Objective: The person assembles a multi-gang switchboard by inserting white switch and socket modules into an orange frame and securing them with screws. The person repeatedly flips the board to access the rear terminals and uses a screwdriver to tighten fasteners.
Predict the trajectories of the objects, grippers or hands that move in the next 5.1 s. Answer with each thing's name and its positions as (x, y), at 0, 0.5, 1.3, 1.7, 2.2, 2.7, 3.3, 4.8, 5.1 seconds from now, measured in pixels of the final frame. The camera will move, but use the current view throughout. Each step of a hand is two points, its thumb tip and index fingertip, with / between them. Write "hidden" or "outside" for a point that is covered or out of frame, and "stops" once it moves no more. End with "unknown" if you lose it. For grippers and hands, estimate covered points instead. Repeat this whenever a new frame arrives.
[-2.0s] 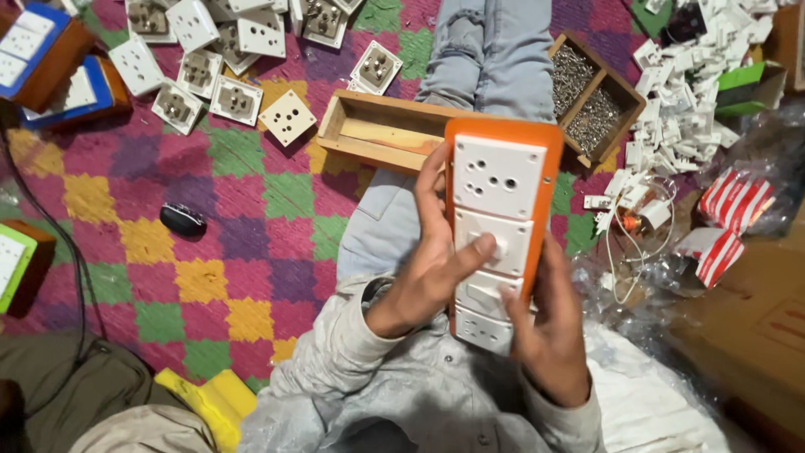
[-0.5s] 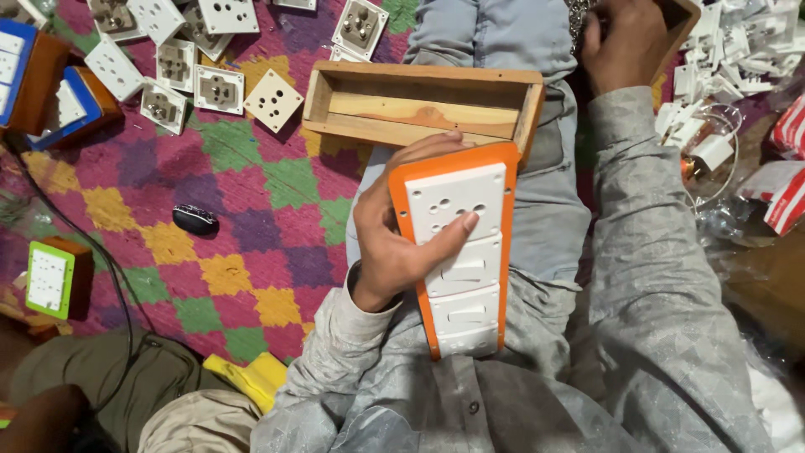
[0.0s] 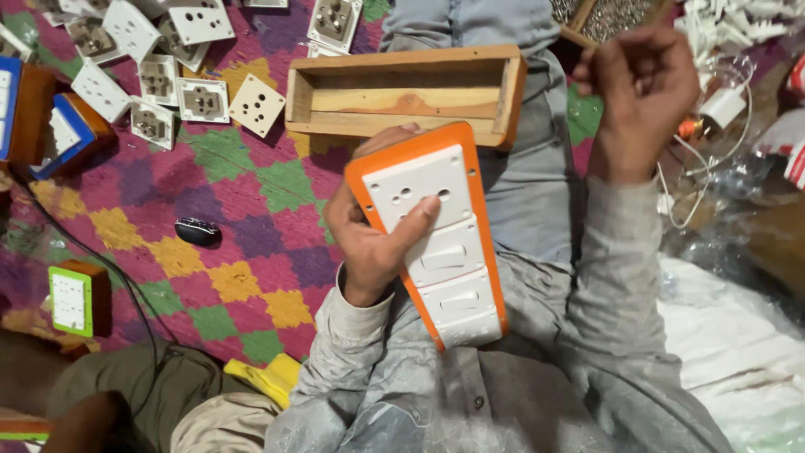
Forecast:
orange switchboard panel with white switches and sockets: (435, 242) (430, 246) (443, 254) (455, 269) (447, 279) (437, 274) (467, 238) (467, 128) (448, 129)
left hand: (432, 200)/(405, 149) (412, 200)/(384, 150) (429, 203)/(395, 164) (445, 226)/(405, 183) (454, 247)/(406, 192) (435, 232)/(390, 177) (440, 269)/(445, 187) (398, 265)/(456, 216) (405, 224)/(479, 205)
right hand: (604, 45)/(612, 47) (482, 225)/(490, 217) (471, 229)/(484, 218) (475, 250)/(487, 237) (483, 249)/(505, 215) (498, 257)/(503, 205) (479, 304)/(512, 195) (607, 17)/outside (600, 16)/(607, 3)

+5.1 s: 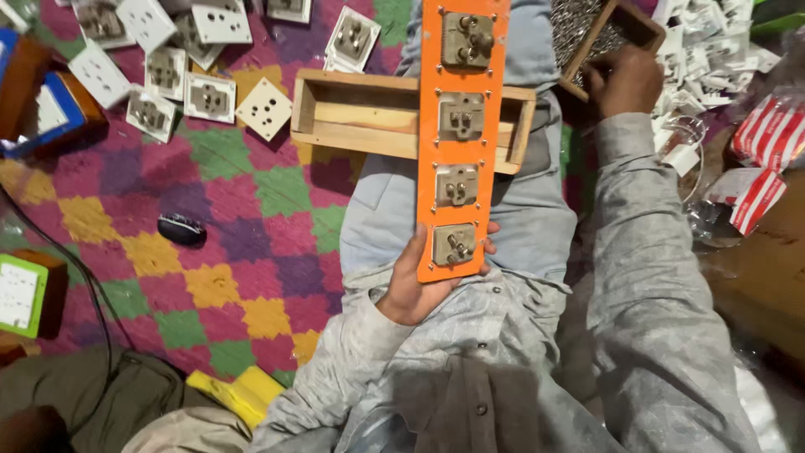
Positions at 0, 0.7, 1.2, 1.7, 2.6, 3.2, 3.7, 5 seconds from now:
orange switchboard panel with white switches and sockets: (460, 138) (467, 149) (466, 149) (464, 148) (461, 149) (461, 149) (461, 156) (393, 230)
left hand: (415, 220)/(480, 210) (425, 225)/(474, 220) (424, 225)/(466, 219) (421, 222)/(462, 214) (417, 220)/(462, 212) (415, 220)/(461, 212) (441, 248)/(463, 222) (437, 277)/(437, 230)
right hand: (584, 64)/(590, 54) (537, 210)/(546, 207) (485, 233)/(488, 223) (485, 232)/(486, 221) (479, 248)/(484, 235) (478, 247)/(484, 227) (513, 238)/(513, 211) (583, 66)/(581, 58)

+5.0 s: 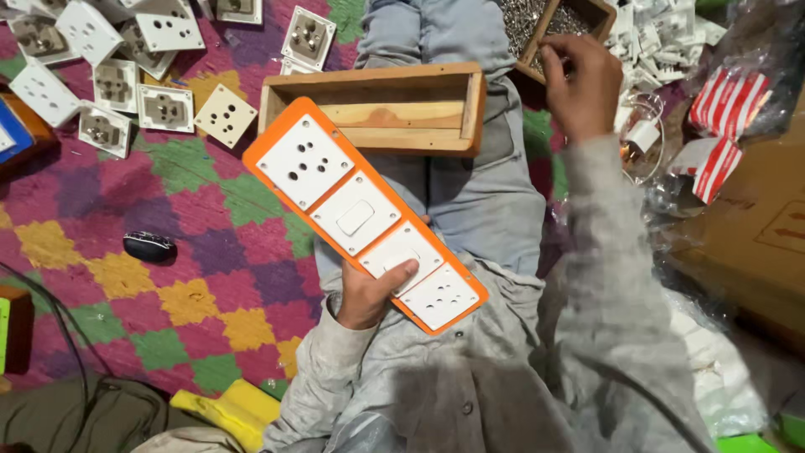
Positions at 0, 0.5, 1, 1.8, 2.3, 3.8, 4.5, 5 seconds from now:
orange switchboard panel with white switches and sockets: (366, 224) (362, 210) (359, 207) (363, 210) (364, 223) (372, 232) (367, 235) (389, 263)
left hand: (414, 267)/(410, 221) (428, 259)/(400, 196) (426, 257)/(397, 192) (431, 260)/(401, 193) (437, 268)/(414, 207) (442, 271)/(414, 209) (429, 283)/(417, 245) (437, 282)/(461, 236)

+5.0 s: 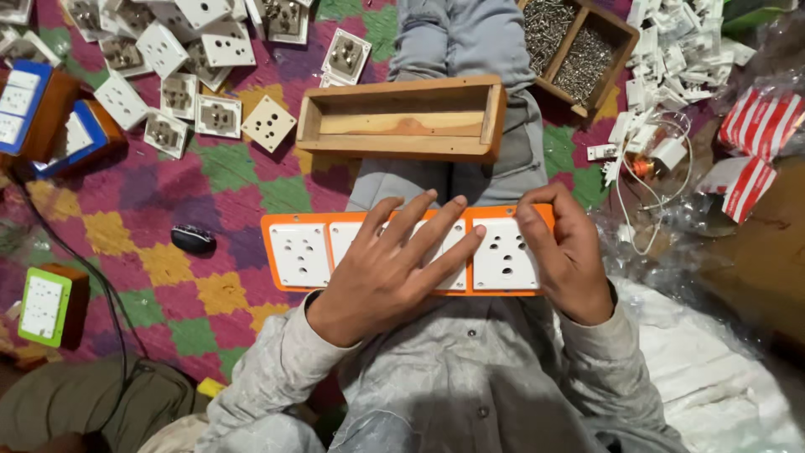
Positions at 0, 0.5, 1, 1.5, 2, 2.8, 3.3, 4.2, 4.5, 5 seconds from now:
orange switchboard panel with white switches and sockets: (409, 252) (340, 205) (430, 226) (442, 234) (452, 250) (456, 253) (456, 255) (458, 255) (462, 259) (459, 263)
left hand: (452, 271)/(476, 225) (351, 261)/(343, 157) (384, 221)/(463, 180) (403, 221)/(475, 188) (419, 240)/(478, 211) (425, 244)/(478, 218) (423, 247)/(478, 218) (425, 251)/(476, 217) (432, 257)/(481, 220) (423, 254)/(480, 225)
right hand: (523, 211)/(519, 212) (600, 101)/(585, 98) (573, 73)/(584, 65) (598, 53)/(609, 53) (498, 201)/(507, 187) (483, 201)/(496, 192) (481, 206)/(492, 191) (485, 208)/(497, 195) (489, 208)/(508, 201) (486, 225)/(501, 211)

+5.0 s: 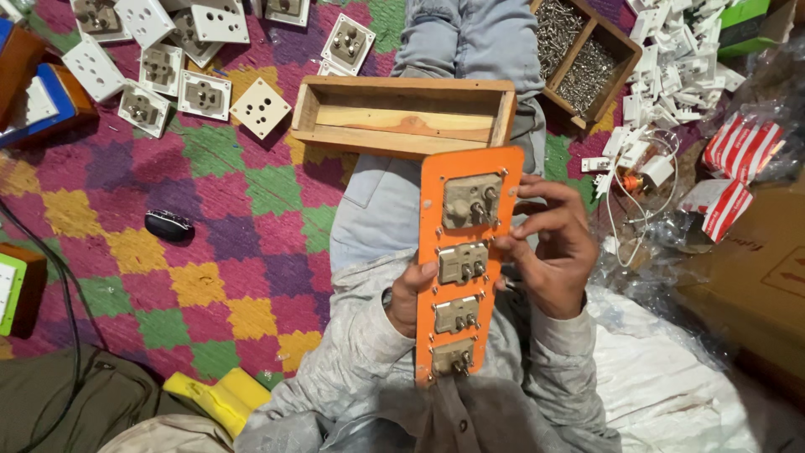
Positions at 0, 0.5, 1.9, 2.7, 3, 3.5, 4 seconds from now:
orange switchboard panel with white switches and sockets: (462, 272) (463, 271) (462, 270) (497, 226) (445, 244) (466, 248) (464, 250)
left hand: (427, 261)/(484, 233) (428, 265)/(481, 235) (434, 265)/(481, 231) (479, 280)/(425, 170) (442, 193)/(433, 153) (470, 198)/(461, 157) (472, 199)/(440, 161)
right hand: (494, 237)/(511, 223) (501, 235)/(510, 223) (496, 233)/(508, 214) (512, 256)/(518, 209) (495, 257)/(485, 223) (555, 55)/(559, 49) (558, 49)/(561, 39)

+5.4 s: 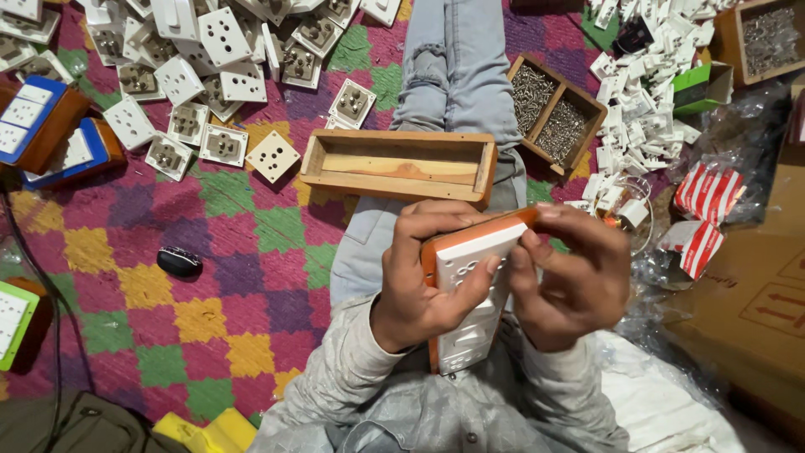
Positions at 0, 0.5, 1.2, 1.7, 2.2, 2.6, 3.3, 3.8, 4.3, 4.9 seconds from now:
orange switchboard panel with white switches and sockets: (473, 292) (470, 293) (453, 277) (433, 286) (435, 292) (444, 296) (468, 314) (468, 310) (462, 308) (462, 313)
left hand: (495, 256)/(457, 219) (484, 255)/(447, 212) (494, 260)/(448, 181) (434, 261)/(418, 194) (433, 273)/(427, 204) (453, 286)/(443, 214) (483, 336)/(480, 266) (484, 333)/(484, 266) (476, 327)/(473, 259) (475, 331)/(470, 265)
right hand: (517, 244)/(532, 242) (525, 243)/(533, 205) (470, 307)/(454, 263) (554, 134)/(558, 122) (548, 140)/(549, 133) (578, 132)/(582, 138) (507, 265)/(523, 258) (508, 262)/(517, 255) (500, 256)/(506, 251) (500, 270)/(509, 262)

